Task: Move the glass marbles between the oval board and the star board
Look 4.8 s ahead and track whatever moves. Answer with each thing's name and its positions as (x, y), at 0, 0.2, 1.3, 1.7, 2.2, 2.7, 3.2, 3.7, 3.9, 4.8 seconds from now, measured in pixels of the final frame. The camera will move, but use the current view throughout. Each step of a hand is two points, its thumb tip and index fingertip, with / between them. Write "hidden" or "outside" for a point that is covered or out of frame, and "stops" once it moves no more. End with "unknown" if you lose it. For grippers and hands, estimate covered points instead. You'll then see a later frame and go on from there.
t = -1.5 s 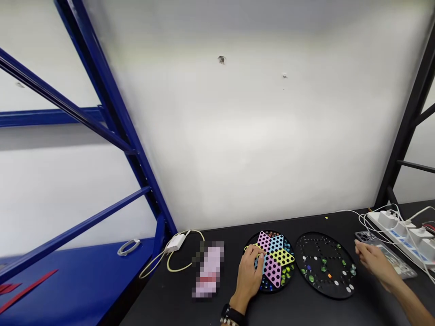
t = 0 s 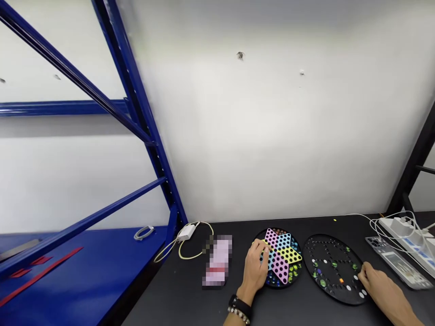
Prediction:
black oval board with printed reverse side: hidden (337, 270) (323, 255) (323, 255) (323, 255) (336, 272) stops
left hand: (267, 246)/(272, 253) (267, 246)/(272, 252) (246, 246)/(255, 250) (248, 249)/(259, 252) (258, 245)/(264, 246) (269, 253)/(267, 239) (267, 253)/(268, 243) stops

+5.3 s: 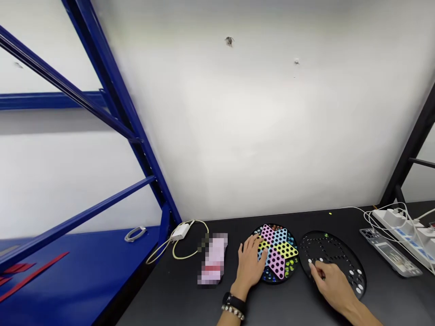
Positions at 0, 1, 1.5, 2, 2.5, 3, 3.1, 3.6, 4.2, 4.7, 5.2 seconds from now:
left hand: (263, 249)/(264, 242) (247, 240)/(248, 235) (238, 243)/(242, 241) (239, 246)/(245, 243) (240, 246)/(246, 242) (242, 240)/(245, 239) (246, 242)/(249, 245) (250, 246)/(253, 250) (252, 248)/(250, 256) (247, 249)/(250, 251) (241, 245)/(246, 245)
right hand: (311, 261)/(323, 280) (313, 227)/(323, 236) (242, 232)/(250, 242) (242, 251)/(240, 245) (244, 255)/(244, 242) (273, 241)/(272, 229) (294, 240)/(294, 230) (339, 279)/(335, 276) (341, 281)/(334, 278) (275, 255)/(274, 259) (252, 259)/(250, 264)

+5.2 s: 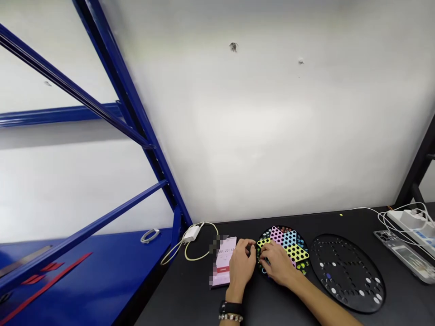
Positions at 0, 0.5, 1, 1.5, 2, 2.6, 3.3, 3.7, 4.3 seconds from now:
round star-pattern checkers board: (282, 254) (282, 254) (282, 254) hidden hidden hidden hidden hidden (292, 269)
black oval board with printed reverse side: (348, 273) (348, 272) (337, 254) (290, 262) (290, 258) (289, 258) (289, 257) (293, 262) (306, 238)
left hand: (251, 247)/(256, 246) (253, 248)/(257, 246) (257, 248)/(261, 249) (267, 252)/(265, 242) (271, 248)/(268, 234) (270, 246)/(268, 233) (270, 248)/(267, 237) (273, 248)/(269, 239) (272, 245)/(275, 241)
right hand: (262, 260)/(260, 265) (328, 295)/(324, 281) (350, 243)/(350, 242) (302, 226)/(300, 231) (291, 244)/(294, 228) (294, 240)/(294, 227) (294, 240)/(295, 228) (297, 237)/(297, 232) (324, 217)/(324, 222)

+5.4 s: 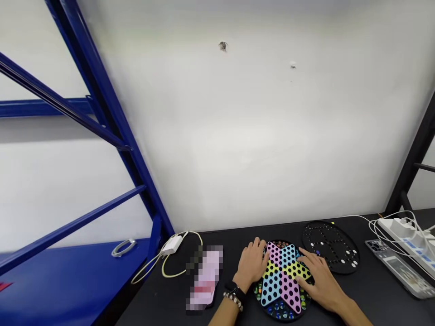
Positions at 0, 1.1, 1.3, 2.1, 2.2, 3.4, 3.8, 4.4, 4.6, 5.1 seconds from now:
round star-pattern checkers board: (281, 276) (276, 281) (276, 281) (273, 275) stops
left hand: (267, 250)/(266, 248) (295, 270)/(294, 278) (293, 284)/(293, 276) (255, 281)/(250, 268) (254, 277)/(249, 267) (248, 267)/(249, 282) (247, 251)/(247, 275) (270, 287)/(277, 288) (247, 287)/(251, 286) (245, 295)/(247, 296)
right hand: (297, 275)/(296, 263) (287, 261)/(273, 274) unknown

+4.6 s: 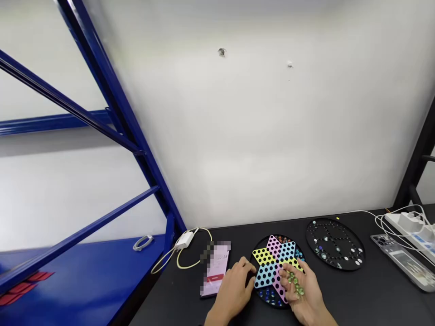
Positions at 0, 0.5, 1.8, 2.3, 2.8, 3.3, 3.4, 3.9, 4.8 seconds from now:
round star-pattern checkers board: (278, 267) (278, 267) (273, 257) (272, 250) stops
handful of green glass marbles: (295, 282) hidden hidden (328, 253) stops
left hand: (253, 277)/(257, 276) (251, 284)/(253, 285) (248, 277)/(259, 260) (251, 262)/(251, 258) (256, 254)/(252, 252) (254, 249)/(254, 248) (254, 249)/(254, 249) (252, 253)/(255, 254) (251, 250)/(250, 248)

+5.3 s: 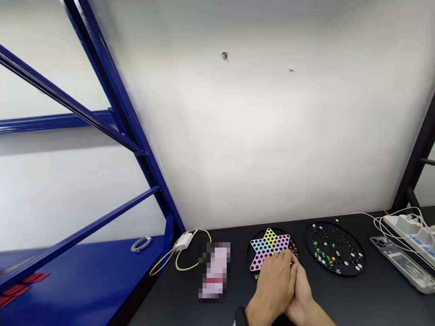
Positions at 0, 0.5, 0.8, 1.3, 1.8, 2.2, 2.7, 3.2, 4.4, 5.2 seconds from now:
round star-pattern checkers board: (273, 254) (272, 255) (272, 254) (271, 250) (273, 251) (272, 251) (272, 251) (272, 251) (277, 253) (281, 256)
left hand: (291, 262)/(290, 263) (275, 277)/(269, 254) (260, 286)/(260, 264) (246, 262)/(250, 259) (253, 248)/(253, 247) (252, 256)/(254, 255) (264, 239)/(267, 255) (283, 266)/(282, 255) (256, 248)/(256, 248) (257, 253)/(260, 255)
right hand: (288, 251)/(274, 261) (306, 237)/(312, 248) (319, 240)/(318, 243) (286, 279)/(282, 264) (280, 291)/(277, 273) (282, 289)/(277, 273) (290, 253)/(283, 261) (310, 236)/(315, 253) (282, 278)/(284, 285) (284, 276)/(289, 288)

